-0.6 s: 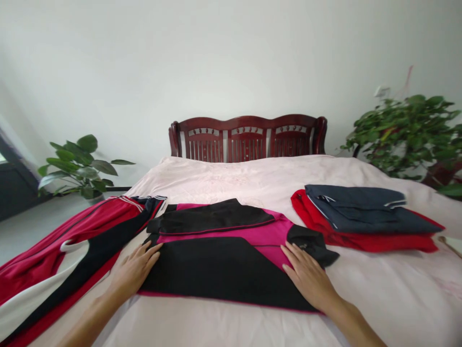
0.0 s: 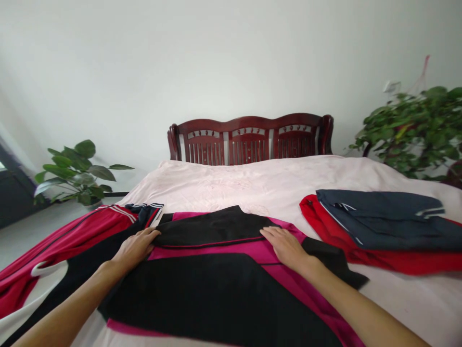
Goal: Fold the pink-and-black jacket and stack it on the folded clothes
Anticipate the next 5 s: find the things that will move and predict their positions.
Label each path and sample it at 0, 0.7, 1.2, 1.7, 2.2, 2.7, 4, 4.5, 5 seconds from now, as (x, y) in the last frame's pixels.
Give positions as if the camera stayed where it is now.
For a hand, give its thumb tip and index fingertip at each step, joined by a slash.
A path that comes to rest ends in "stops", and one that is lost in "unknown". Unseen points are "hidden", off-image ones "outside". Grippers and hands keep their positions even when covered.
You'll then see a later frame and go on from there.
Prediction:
left hand: (151, 243)/(161, 235) (202, 179)/(205, 179) (191, 241)/(193, 228) (157, 272)/(154, 268) (152, 274)/(153, 266) (170, 301)/(183, 271) (174, 221)/(176, 210) (157, 225)/(161, 222) (148, 255)/(162, 254)
right hand: (277, 241)/(261, 232) (229, 210)/(228, 209) (256, 218)/(254, 208) (253, 274)/(254, 254) (259, 291)/(255, 271) (236, 297)/(227, 265) (261, 206)/(268, 203) (278, 211)/(276, 209) unknown

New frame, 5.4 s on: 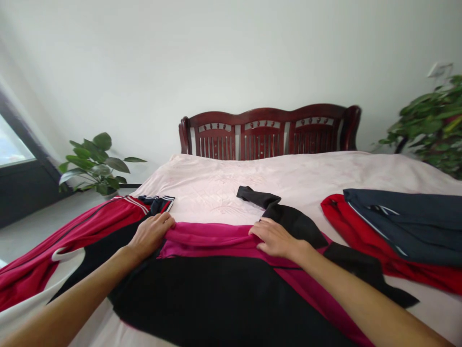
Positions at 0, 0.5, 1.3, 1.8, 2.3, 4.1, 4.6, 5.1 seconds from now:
left hand: (168, 226)/(174, 227) (163, 233)/(174, 232) (202, 245)/(205, 229) (211, 241)/(214, 232) (269, 229)/(266, 226) unknown
right hand: (260, 241)/(250, 234) (260, 246)/(253, 247) (257, 245)/(250, 244) (285, 217)/(287, 215) (291, 223)/(288, 214) (294, 240)/(288, 238) (295, 220)/(303, 231) (295, 224)/(299, 232)

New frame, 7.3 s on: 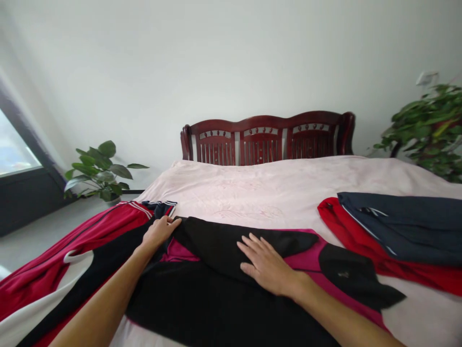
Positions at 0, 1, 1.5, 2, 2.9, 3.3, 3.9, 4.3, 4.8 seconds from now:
right hand: (242, 265)/(238, 244) (243, 281)/(235, 256) (275, 241)/(270, 228) (296, 230)/(297, 232) (295, 222)/(296, 229) (293, 221)/(290, 219) (286, 231)/(282, 225) (308, 231)/(307, 235) (296, 235)/(294, 228)

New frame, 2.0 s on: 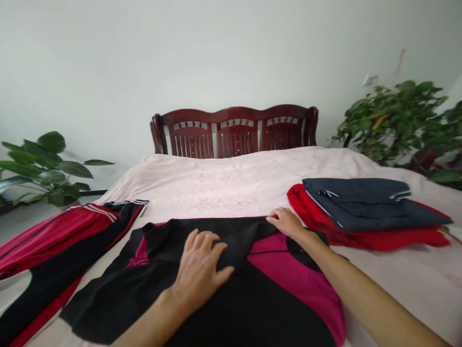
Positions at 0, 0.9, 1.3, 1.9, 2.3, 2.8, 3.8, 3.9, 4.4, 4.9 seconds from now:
pink-and-black jacket: (219, 268) (219, 266) (219, 264) (218, 263) (218, 270) (215, 277) stops
left hand: (224, 260)/(222, 243) (239, 269)/(247, 263) (241, 282)/(251, 270) (238, 288)/(252, 276) (235, 275)/(247, 261) (240, 279)/(248, 264) (244, 299)/(253, 283) (239, 304)/(247, 286) (186, 325)/(201, 297) (175, 334)/(190, 300)
right hand: (268, 216)/(269, 218) (267, 209)/(268, 216) (265, 208)/(263, 207) (260, 218)/(256, 213) (278, 216)/(277, 220) (268, 221)/(267, 215) (296, 302)/(304, 312) (297, 296)/(303, 309) (314, 286)/(306, 284) (316, 283)/(309, 279)

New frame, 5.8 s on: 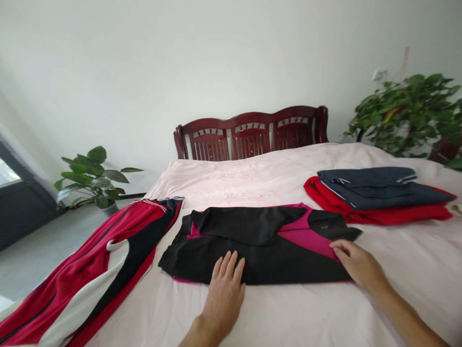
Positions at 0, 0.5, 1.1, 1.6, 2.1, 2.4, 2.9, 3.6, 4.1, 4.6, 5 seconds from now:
left hand: (236, 282)/(245, 259) (240, 281)/(247, 259) (238, 282)/(247, 259) (241, 282)/(247, 260) (241, 281)/(247, 259) (241, 281)/(247, 259) (238, 282)/(248, 259) (242, 283)/(249, 261) (193, 218)/(188, 212) unknown
right hand: (334, 247)/(330, 248) (335, 248)/(330, 247) (334, 247)/(330, 248) (335, 247)/(331, 248) (334, 247)/(330, 247) (334, 247)/(330, 248) (335, 247)/(330, 248) (334, 247)/(328, 248) (324, 235)/(318, 238) (286, 210)/(280, 210) (270, 223)/(265, 213)

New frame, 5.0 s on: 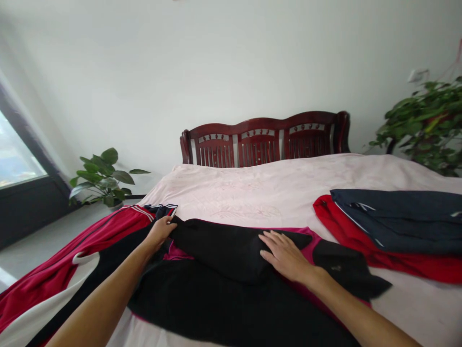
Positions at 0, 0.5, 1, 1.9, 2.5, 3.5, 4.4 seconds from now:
left hand: (179, 226)/(179, 224) (173, 223)/(170, 216) (245, 269)/(252, 270) (249, 278)/(258, 282) (265, 289)/(272, 260) (179, 232)/(174, 223) (198, 242)/(197, 228)
right hand: (262, 251)/(259, 236) (287, 233)/(281, 229) (291, 228)/(290, 230) (303, 222)/(299, 227) (291, 234)/(287, 227) (270, 241)/(267, 230) (268, 245)/(272, 232)

